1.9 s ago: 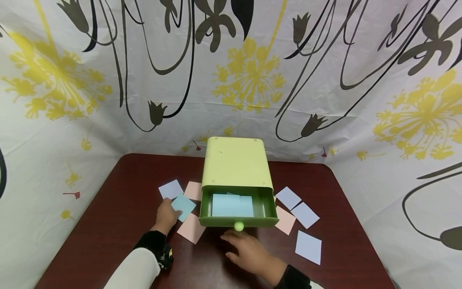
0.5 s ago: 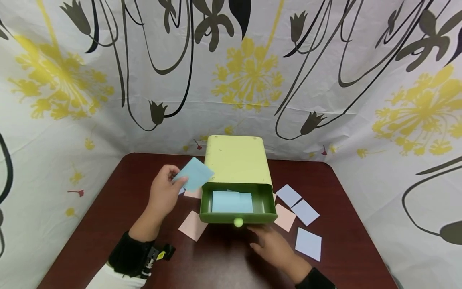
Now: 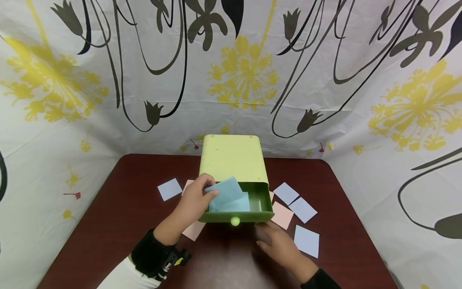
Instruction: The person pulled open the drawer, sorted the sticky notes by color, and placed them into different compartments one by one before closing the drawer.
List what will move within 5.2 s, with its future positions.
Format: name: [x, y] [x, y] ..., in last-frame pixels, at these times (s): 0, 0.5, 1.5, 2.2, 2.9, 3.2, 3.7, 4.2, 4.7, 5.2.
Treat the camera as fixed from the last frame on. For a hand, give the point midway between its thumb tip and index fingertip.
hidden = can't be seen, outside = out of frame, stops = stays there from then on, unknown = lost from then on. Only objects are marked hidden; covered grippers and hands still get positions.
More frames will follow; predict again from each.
light blue sticky note: [225, 192] [244, 200] [246, 202] [241, 195] stops
left hand: [218, 190] [237, 197] [242, 195] [223, 194] [193, 168] [193, 161] [201, 145] [207, 136] [210, 138] [210, 139]
right hand: [258, 234] [260, 234] [261, 235] [258, 233] [253, 234] [246, 234] [236, 236] [228, 230] [229, 224] [228, 219]

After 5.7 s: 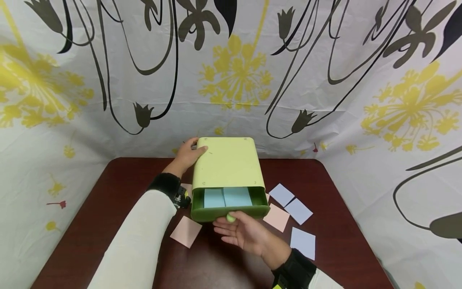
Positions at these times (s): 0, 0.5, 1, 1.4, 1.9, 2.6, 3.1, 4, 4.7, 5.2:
green upper drawer with knob: [230, 206] [229, 200] [229, 197] [229, 195] stops
right hand: [224, 219] [224, 210] [224, 204] [224, 200] [223, 198] [223, 198] [223, 200] [225, 212] stops

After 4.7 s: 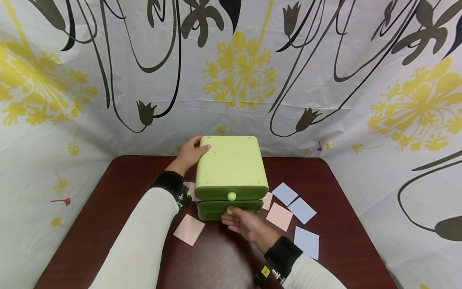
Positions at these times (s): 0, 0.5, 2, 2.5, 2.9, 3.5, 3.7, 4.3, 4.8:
green lower drawer with knob: [230, 208] [230, 209] [230, 216] [231, 220] stops
right hand: [228, 212] [228, 214] [229, 228] [230, 238] [230, 241] [235, 247] [242, 249] [271, 251] [284, 231]

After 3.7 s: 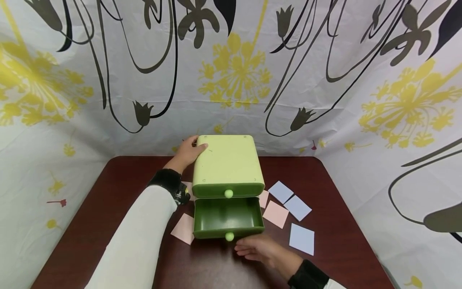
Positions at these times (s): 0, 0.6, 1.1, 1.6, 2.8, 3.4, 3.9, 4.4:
pink sticky note: [276, 214] [276, 214] [276, 214] [275, 215] [274, 214] [276, 219] [277, 224] [279, 227]
left hand: [205, 140] [195, 147] [186, 169] [184, 194] [208, 230] stops
right hand: [240, 246] [268, 248] [280, 228] [279, 214] [276, 220] [278, 219] [284, 221] [283, 220]

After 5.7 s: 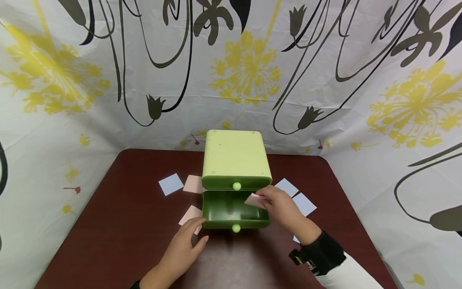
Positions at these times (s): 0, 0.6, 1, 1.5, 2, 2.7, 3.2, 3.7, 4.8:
pink sticky note: [258, 201] [238, 210] stops
left hand: [209, 230] [208, 230] [207, 230] [207, 230] [216, 231] [246, 248] [248, 255] stops
right hand: [259, 201] [238, 209] [233, 208] [237, 208] [245, 200] [279, 191] [277, 189] [269, 187] [266, 198]

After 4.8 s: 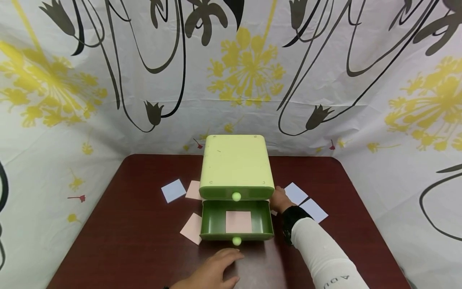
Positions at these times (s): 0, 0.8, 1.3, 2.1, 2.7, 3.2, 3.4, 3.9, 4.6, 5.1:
pink sticky note: [273, 208] [276, 214] [280, 218] [292, 214] [248, 216] [225, 222] [223, 224] [219, 222] stops
left hand: [245, 269] [244, 270] [244, 271] [236, 268] [228, 267] [222, 265] [222, 263] [218, 262] [208, 259] [190, 241]
right hand: [271, 205] [274, 210] [284, 215] [300, 213] [253, 218] [227, 221] [223, 221] [218, 215] [220, 217] [212, 224]

